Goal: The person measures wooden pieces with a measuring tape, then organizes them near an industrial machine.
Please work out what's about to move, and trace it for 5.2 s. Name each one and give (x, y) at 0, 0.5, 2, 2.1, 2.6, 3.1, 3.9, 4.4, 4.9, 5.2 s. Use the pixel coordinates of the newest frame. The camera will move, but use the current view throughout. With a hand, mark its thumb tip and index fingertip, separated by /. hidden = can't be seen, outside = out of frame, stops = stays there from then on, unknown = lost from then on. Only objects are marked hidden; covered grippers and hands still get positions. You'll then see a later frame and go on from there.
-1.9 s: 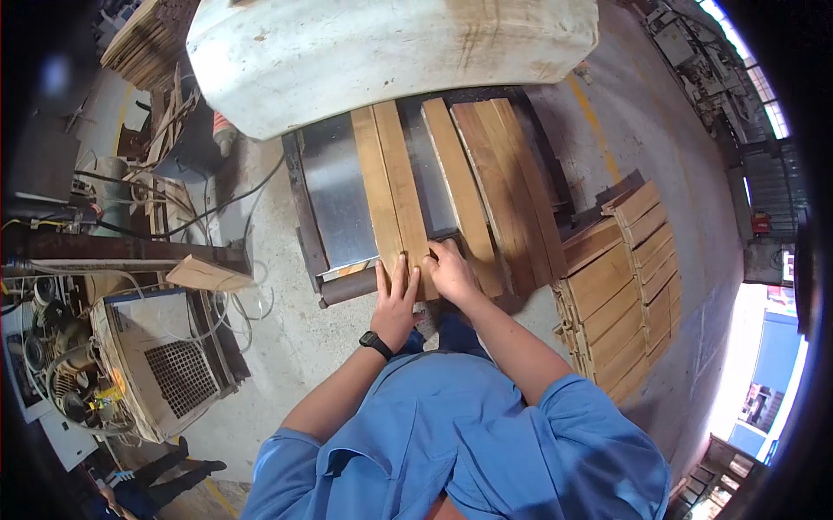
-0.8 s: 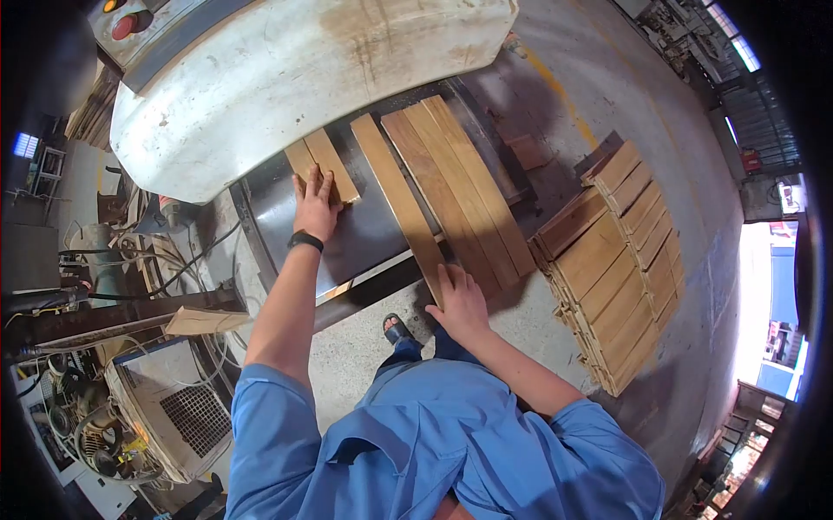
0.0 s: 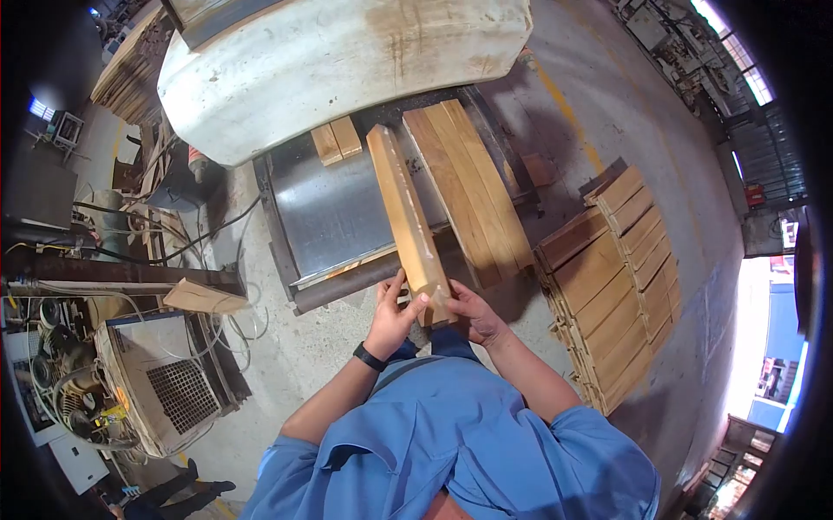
wooden plank: (407, 221) (380, 237) (342, 225) (347, 224) (365, 207) (366, 192) (346, 146) (340, 140) (344, 150) (344, 150)
wooden plank: (450, 195) (446, 189) (406, 211) (403, 210) (391, 206) (395, 193) (372, 147) (367, 140) (364, 127) (364, 127)
wooden plank: (472, 187) (472, 187) (472, 187) (472, 187) (472, 187) (461, 170) (455, 176) (436, 197) (431, 205) (436, 212)
wooden plank: (491, 182) (491, 182) (491, 182) (491, 182) (491, 182) (481, 161) (475, 170) (457, 192) (454, 201) (458, 208)
left hand: (426, 297)/(404, 271) (389, 310)/(392, 301) (335, 282)/(358, 281) (348, 281)/(360, 280) (410, 292)/(373, 263) (420, 297)/(418, 256) (377, 195)/(373, 159) (368, 172)/(360, 141) (450, 270)/(442, 270) (460, 278)/(448, 281)
right hand: (448, 302)/(432, 280) (472, 273)/(484, 241) (445, 268)/(433, 260) (434, 277)/(431, 257) (419, 279)/(419, 248) (479, 243)/(503, 196) (478, 249)/(491, 209) (478, 250)/(490, 237) (467, 259)/(464, 261) (471, 267)/(474, 270)

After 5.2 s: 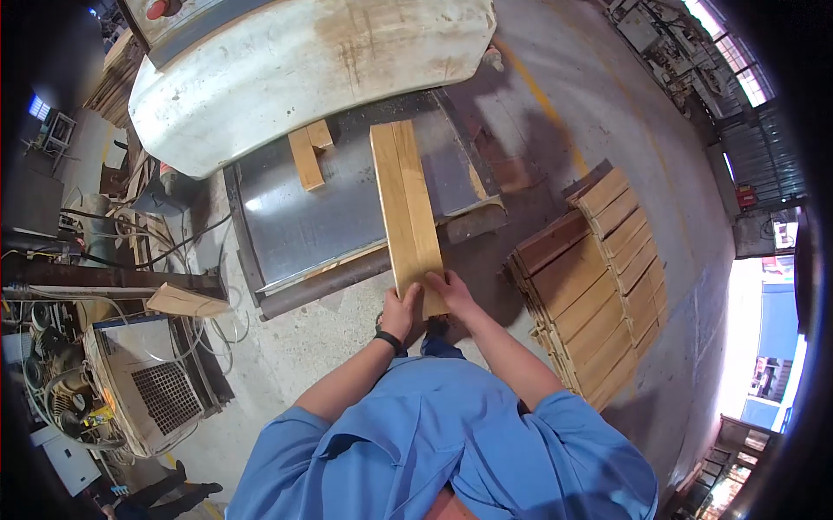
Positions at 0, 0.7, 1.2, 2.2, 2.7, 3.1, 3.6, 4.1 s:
wooden plank: (306, 159) (306, 159) (306, 159) (306, 159) (303, 156) (300, 142) (301, 135) hidden
wooden plank: (397, 218) (364, 226) (368, 230) (354, 193) (333, 161) (322, 143) (323, 135) hidden
wooden plank: (419, 214) (465, 203) (438, 210) (378, 185) (353, 152) (341, 133) (344, 129) hidden
left hand: (416, 286)/(406, 288) (357, 287)/(376, 275) (358, 288)/(368, 287) (376, 253)/(368, 246) (310, 175)/(316, 176) (306, 153)/(310, 153) (329, 155)/(340, 157) (313, 134)/(325, 135)
right hand: (428, 275)/(435, 277) (495, 256)/(467, 254) (471, 253)/(444, 270) (398, 290)/(391, 239) (360, 211)/(352, 167) (338, 178)/(334, 135) (390, 153)/(390, 140) (522, 226)/(516, 217)

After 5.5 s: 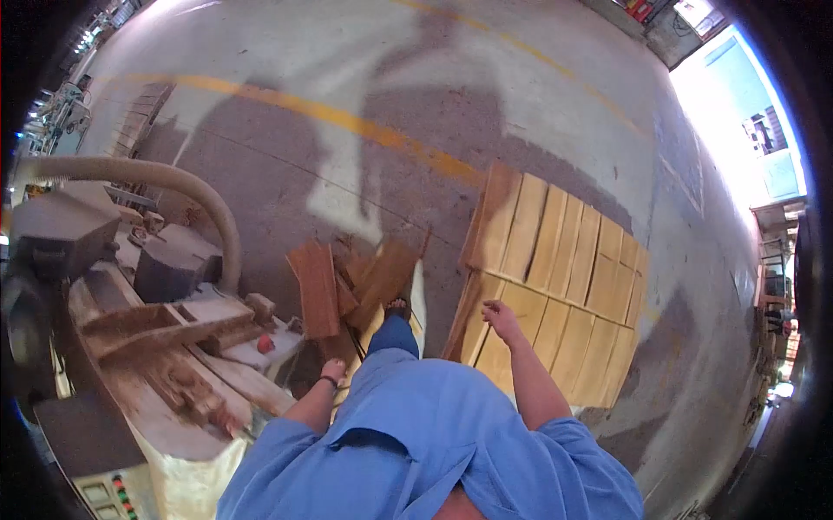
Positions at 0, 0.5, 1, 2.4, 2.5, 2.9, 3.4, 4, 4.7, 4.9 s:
left hand: (344, 359)/(346, 360) (296, 230)/(298, 228) (298, 217)/(299, 222) (130, 117)/(130, 120) (119, 120)/(118, 123) (80, 136)/(79, 137) (52, 152)/(48, 153) (50, 165)/(47, 168) stops
right hand: (484, 311)/(484, 304) (489, 286)/(491, 287) (411, 64)/(414, 65) (133, 78)/(134, 79) (127, 88)/(127, 89) (149, 91)/(152, 90) (101, 139)/(103, 140) (76, 168)/(76, 170) (59, 216)/(56, 221) (60, 234)/(56, 240)

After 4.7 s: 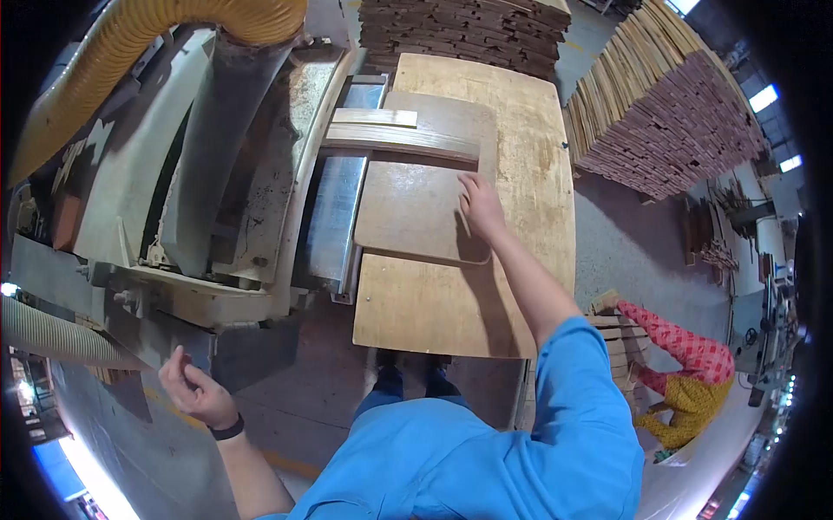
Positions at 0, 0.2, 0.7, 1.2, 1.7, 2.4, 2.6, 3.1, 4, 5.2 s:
wooden plank: (404, 142) (387, 142) (434, 182) (474, 237) (433, 302) (437, 308) stops
wooden plank: hidden hidden hidden (356, 144) (356, 144) (346, 142) (349, 144) (363, 147) (451, 185) (465, 233)
right hand: (464, 197)/(463, 177) (449, 159)/(449, 136) (494, 215)/(491, 207) (515, 273)/(505, 273) (502, 331)/(505, 308) (380, 154)/(373, 136) (385, 158)/(374, 141) (412, 161)/(398, 144) (506, 217)/(496, 215) (449, 141)/(440, 124)

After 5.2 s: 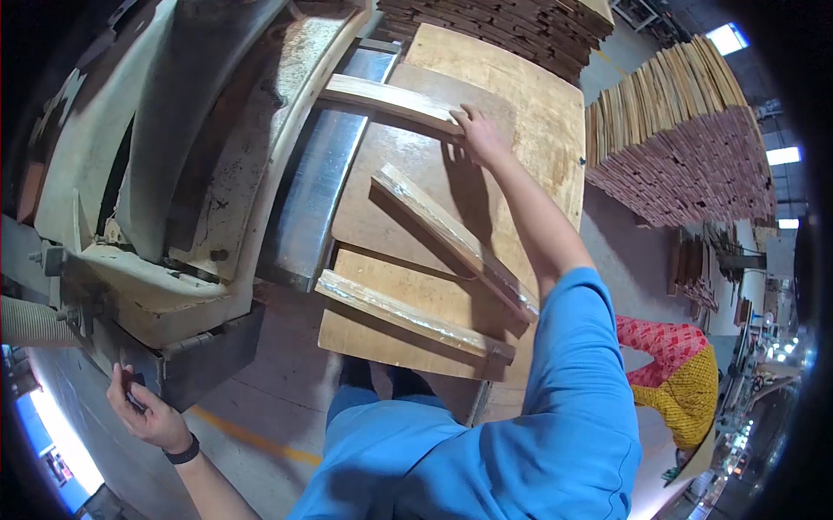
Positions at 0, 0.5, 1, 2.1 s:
wooden plank: (393, 103) (455, 144) (499, 181) (538, 152)
right hand: (461, 135)/(455, 114) (514, 193)/(506, 176) (534, 229)/(526, 230) (371, 144)/(373, 113)

